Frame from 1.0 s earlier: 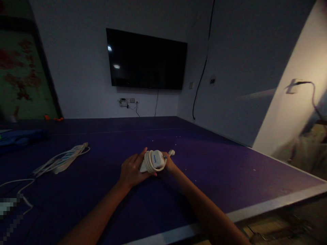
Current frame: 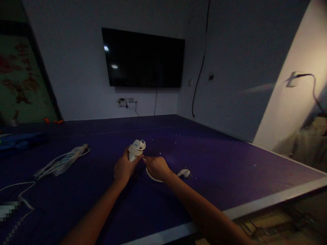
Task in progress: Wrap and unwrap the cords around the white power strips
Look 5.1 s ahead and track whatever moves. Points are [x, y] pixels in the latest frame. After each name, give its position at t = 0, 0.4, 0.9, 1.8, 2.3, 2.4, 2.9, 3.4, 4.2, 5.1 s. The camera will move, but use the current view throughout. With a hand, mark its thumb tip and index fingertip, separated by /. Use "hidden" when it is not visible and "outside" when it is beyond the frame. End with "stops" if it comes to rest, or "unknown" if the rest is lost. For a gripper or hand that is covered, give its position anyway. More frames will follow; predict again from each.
plain white power strip with cord: [134, 154] [135, 153] [134, 164] [129, 152] [133, 153] [133, 153] [135, 152] [136, 152] [132, 151] [131, 152]
left hand: [142, 155]/[130, 149] [133, 152]/[128, 147] [138, 153]/[137, 160] [135, 153]/[124, 153] [139, 156]/[126, 157] [138, 156]/[125, 156] [139, 157]/[129, 156] [138, 156]/[132, 152] [136, 152]/[125, 146] [134, 152]/[127, 146]
right hand: [145, 164]/[146, 162] [146, 163]/[147, 163] [149, 159]/[149, 159] [144, 158]/[144, 166] [140, 164]/[141, 168] [139, 166]/[140, 169] [139, 166]/[140, 168] [141, 162]/[143, 167] [144, 158]/[146, 167] [145, 159]/[146, 163]

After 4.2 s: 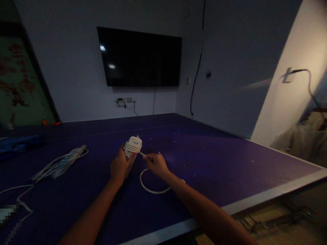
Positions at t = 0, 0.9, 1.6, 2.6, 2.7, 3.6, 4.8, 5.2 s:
plain white power strip with cord: [131, 151] [130, 152] [126, 152] [125, 150] [126, 150] [115, 149] [144, 177] [148, 180]
left hand: [134, 152]/[124, 146] [133, 152]/[125, 146] [128, 150]/[119, 144] [129, 148]/[117, 142] [130, 149]/[119, 142] [118, 146]/[108, 142] [151, 173]/[152, 170] [156, 192]/[151, 178]
right hand: [143, 158]/[146, 166] [144, 158]/[145, 163] [143, 161]/[144, 163] [166, 148]/[163, 150] [169, 148]/[164, 147] [158, 171]/[155, 171] [154, 145]/[153, 148] [150, 148]/[150, 152]

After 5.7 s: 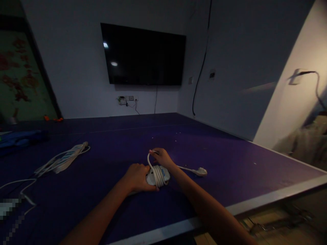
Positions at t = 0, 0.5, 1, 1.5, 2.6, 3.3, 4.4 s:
plain white power strip with cord: [149, 179] [149, 178] [149, 172] [150, 166] [118, 149] [118, 148] [132, 157]
left hand: [158, 191]/[149, 176] [157, 190]/[149, 176] [155, 183]/[150, 156] [155, 175]/[149, 152] [127, 150]/[115, 149] [126, 149]/[113, 147] [141, 164]/[134, 147]
right hand: [149, 151]/[151, 157] [149, 152]/[153, 159] [154, 149]/[157, 156] [152, 153]/[154, 157] [154, 160]/[155, 162] [146, 158]/[147, 157] [150, 158]/[150, 156]

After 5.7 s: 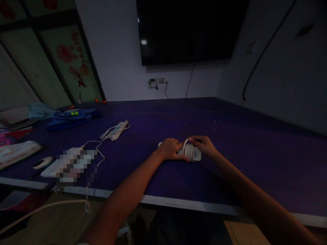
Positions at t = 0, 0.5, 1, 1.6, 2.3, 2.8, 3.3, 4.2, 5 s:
plain white power strip with cord: [180, 152] [182, 153] [184, 155] [184, 154] [184, 152] [179, 139] [179, 136] [172, 134] [180, 136]
left hand: [189, 164]/[182, 146] [189, 167]/[186, 141] [189, 169]/[186, 142] [187, 167]/[188, 141] [188, 165]/[185, 139] [183, 147]/[174, 130] [181, 142]/[171, 130] [174, 133]/[165, 133] [176, 132]/[177, 135]
right hand: [188, 139]/[186, 141] [189, 141]/[188, 142] [188, 142]/[187, 142] [187, 141]/[185, 142] [189, 140]/[186, 143] [181, 149]/[176, 140] [184, 148]/[179, 147] [181, 141]/[183, 130] [183, 145]/[183, 126]

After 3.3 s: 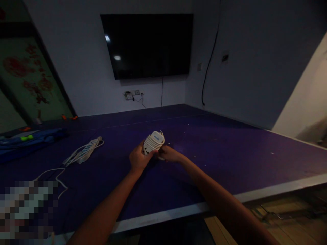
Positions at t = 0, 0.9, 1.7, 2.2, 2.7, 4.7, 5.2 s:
plain white power strip with cord: [151, 146] [142, 145] [149, 146] [155, 149] [156, 151] [198, 140] [199, 140]
left hand: [154, 150]/[144, 141] [146, 143]/[139, 145] [147, 142]/[150, 145] [152, 148]/[149, 149] [154, 150]/[149, 151] [139, 143]/[138, 145] [100, 146]/[78, 143]
right hand: [158, 156]/[154, 155] [152, 150]/[154, 139] [156, 153]/[152, 136] [152, 160]/[155, 136] [152, 159]/[158, 137] [193, 139]/[200, 131] [178, 138]/[179, 130]

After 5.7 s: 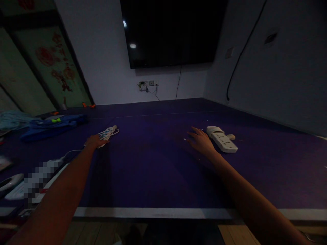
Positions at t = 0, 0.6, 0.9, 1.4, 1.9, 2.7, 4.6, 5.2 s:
white power strip with blue sockets and cord: [103, 137] [114, 131] [141, 135] [165, 149] [164, 154] [162, 159] stops
left hand: [110, 141]/[101, 139] [119, 134]/[114, 133] [143, 140]/[139, 137] [157, 158]/[162, 148] [136, 142]/[135, 133] [152, 147]/[151, 144] unknown
right hand: [188, 139]/[186, 133] [187, 141]/[186, 136] [186, 141]/[184, 136] [177, 145]/[174, 142] [171, 145]/[166, 154] [164, 153]/[163, 154] [161, 147]/[155, 135] [168, 144]/[160, 132]

